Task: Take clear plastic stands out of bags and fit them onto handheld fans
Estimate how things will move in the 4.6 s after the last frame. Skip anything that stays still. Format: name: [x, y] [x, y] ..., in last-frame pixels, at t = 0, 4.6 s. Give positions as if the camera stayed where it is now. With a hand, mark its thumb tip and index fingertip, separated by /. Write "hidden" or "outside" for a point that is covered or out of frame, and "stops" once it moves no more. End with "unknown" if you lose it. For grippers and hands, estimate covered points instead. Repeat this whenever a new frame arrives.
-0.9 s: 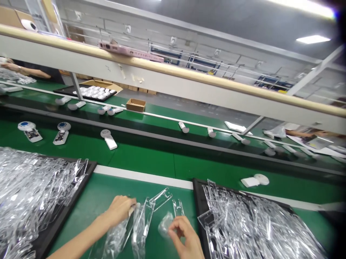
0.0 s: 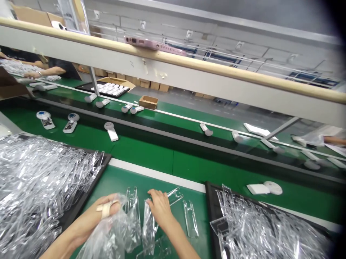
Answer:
left hand: [123, 204]/[121, 205] [174, 190]/[172, 177]

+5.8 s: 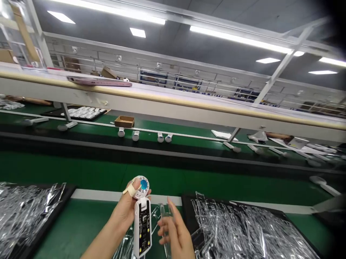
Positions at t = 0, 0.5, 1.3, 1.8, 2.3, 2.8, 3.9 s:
white handheld fan: [142, 214] [104, 204] [103, 206] [129, 199] [121, 167] [34, 163] [34, 163]
clear plastic stand: [167, 229] [74, 217] [104, 210] [146, 197] [122, 173] [32, 168] [32, 168]
bunch of clear plastic stands: [129, 243] [129, 243] [129, 243] [129, 243] [129, 243] [129, 243] [115, 246]
left hand: [138, 179]/[139, 180] [114, 181]/[117, 177] [128, 205]/[128, 197] [139, 208]/[137, 201] [118, 173]/[113, 173] [109, 233]/[107, 240] outside/[124, 252]
right hand: [169, 215]/[168, 200] [122, 216]/[133, 194] [153, 203]/[141, 206] [159, 194]/[149, 207] [168, 238]/[170, 229] [162, 250]/[164, 248] outside/[137, 257]

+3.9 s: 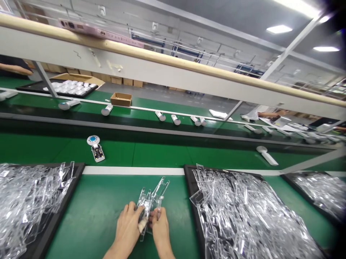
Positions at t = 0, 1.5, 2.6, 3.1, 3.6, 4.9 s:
bunch of clear plastic stands: [149, 210] [150, 210] [144, 210] [139, 201] [152, 203] [163, 195]
left hand: [140, 215]/[143, 210] [146, 204]/[143, 206] [144, 206]/[143, 199] [146, 200]/[141, 196] [147, 206]/[148, 200] [164, 192]/[162, 185]
right hand: [153, 214]/[154, 213] [151, 204]/[154, 204] [146, 211]/[150, 201] [139, 220]/[142, 202] [169, 219]/[165, 210] [165, 191]/[164, 187]

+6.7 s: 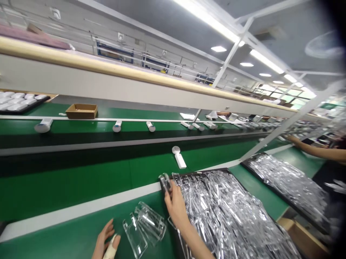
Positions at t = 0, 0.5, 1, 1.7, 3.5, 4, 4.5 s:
white handheld fan: [179, 157] [176, 155] [118, 195] [81, 251] hidden hidden hidden
clear plastic stand: [165, 184] hidden hidden [99, 254] hidden hidden hidden
right hand: [169, 192]/[171, 181] [175, 162]/[177, 160] [140, 212]/[139, 205] outside/[113, 231] outside outside outside

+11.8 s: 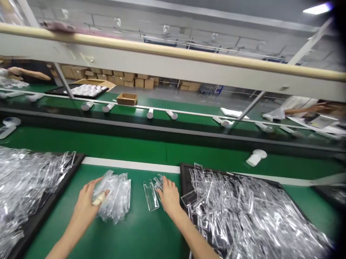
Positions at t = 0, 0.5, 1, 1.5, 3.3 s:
white handheld fan: [256, 158] [256, 158] [256, 158] [256, 158] [207, 157]
bunch of clear plastic stands: [155, 191] [154, 194] [163, 195] [161, 195] hidden
left hand: [106, 189]/[102, 179] [140, 182]/[142, 174] [150, 186]/[150, 178] [153, 182]/[154, 177] [164, 147]/[164, 152]
right hand: [160, 189]/[162, 177] [164, 188]/[162, 180] [150, 204]/[157, 186] [163, 196]/[160, 189] [215, 150]/[209, 152]

